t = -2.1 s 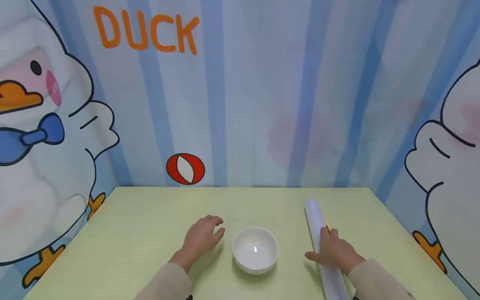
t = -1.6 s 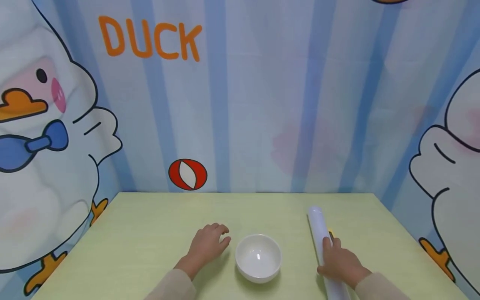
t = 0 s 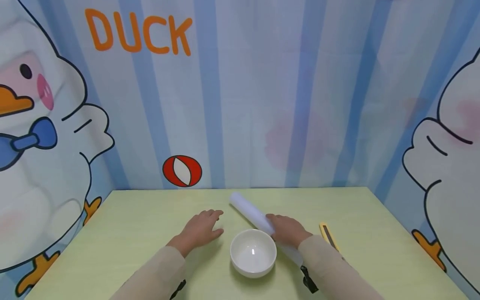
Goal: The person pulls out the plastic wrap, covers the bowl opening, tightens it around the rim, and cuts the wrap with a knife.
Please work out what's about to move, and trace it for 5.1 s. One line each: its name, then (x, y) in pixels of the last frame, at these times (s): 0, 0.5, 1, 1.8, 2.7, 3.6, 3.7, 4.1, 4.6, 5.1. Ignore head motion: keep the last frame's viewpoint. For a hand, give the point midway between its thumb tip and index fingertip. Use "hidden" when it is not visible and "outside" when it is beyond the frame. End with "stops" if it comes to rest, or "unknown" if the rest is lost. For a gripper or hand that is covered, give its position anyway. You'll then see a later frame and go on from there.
roll of plastic wrap: (265, 224) (257, 221) (251, 224) (247, 223) (244, 223) (245, 225) stops
left hand: (223, 217) (229, 212) (227, 218) (216, 216) (217, 206) (217, 206) (216, 205) (217, 203) stops
right hand: (266, 220) (263, 220) (263, 219) (274, 215) (265, 213) (273, 208) (272, 207) (274, 207) (274, 206) (275, 203)

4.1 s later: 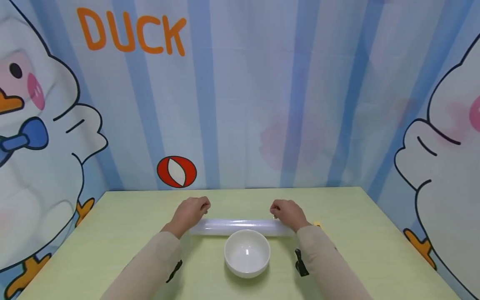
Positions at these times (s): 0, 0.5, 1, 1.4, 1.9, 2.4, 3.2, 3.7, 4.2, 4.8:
left hand: (212, 204) (211, 202) (211, 201) (209, 198) (208, 196) (207, 194) (208, 189) (208, 185) (208, 180) (208, 174)
right hand: (268, 208) (269, 206) (270, 203) (270, 201) (270, 199) (270, 196) (272, 190) (275, 188) (276, 184) (277, 178)

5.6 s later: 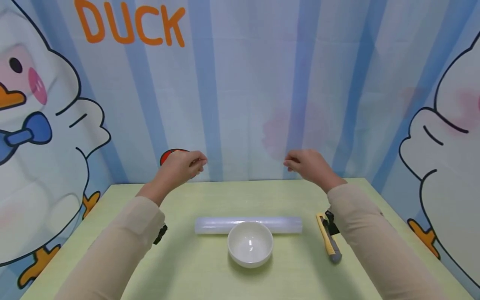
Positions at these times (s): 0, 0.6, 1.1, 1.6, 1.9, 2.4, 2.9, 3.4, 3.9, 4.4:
left hand: (208, 164) (206, 177) (204, 195) (201, 222) (200, 240) (203, 260) (205, 271) (210, 264) (211, 255) (213, 249)
right hand: (281, 165) (284, 177) (288, 195) (290, 217) (289, 233) (289, 256) (289, 265) (286, 265) (285, 261) (281, 255)

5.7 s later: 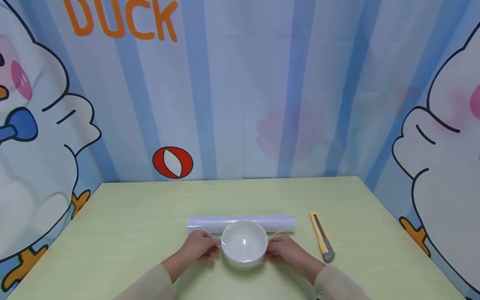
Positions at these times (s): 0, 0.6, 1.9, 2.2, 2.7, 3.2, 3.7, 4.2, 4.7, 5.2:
left hand: (221, 238) (222, 236) (233, 238) (231, 239) (236, 236) (237, 236) (235, 238) (232, 240) (231, 239) (236, 240)
right hand: (260, 241) (261, 230) (259, 232) (258, 232) (257, 232) (254, 233) (253, 234) (253, 234) (282, 225) (275, 215)

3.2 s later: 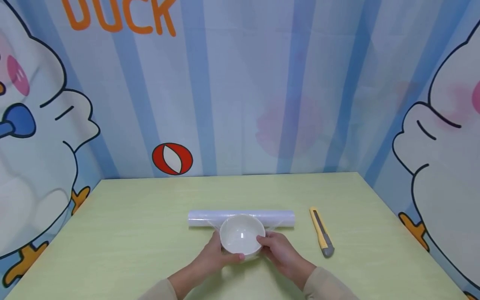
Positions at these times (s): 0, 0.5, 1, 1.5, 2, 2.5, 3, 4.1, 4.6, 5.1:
roll of plastic wrap: (241, 216) (241, 216) (241, 216) (241, 216) (242, 216) (243, 215) (250, 217) (262, 228) (264, 232) (267, 238)
right hand: (254, 230) (253, 230) (253, 230) (282, 221) (275, 211) (275, 214) (280, 223) (285, 247) (285, 257) (282, 267)

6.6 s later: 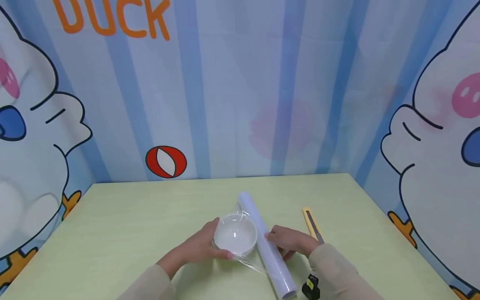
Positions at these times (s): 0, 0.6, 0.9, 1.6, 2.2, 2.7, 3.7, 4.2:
roll of plastic wrap: (264, 240) (268, 240) (268, 240) (265, 240) (270, 239) (275, 239) stops
right hand: (265, 232) (270, 231) (270, 231) (263, 227) (267, 224) (272, 224) (275, 228) (275, 228)

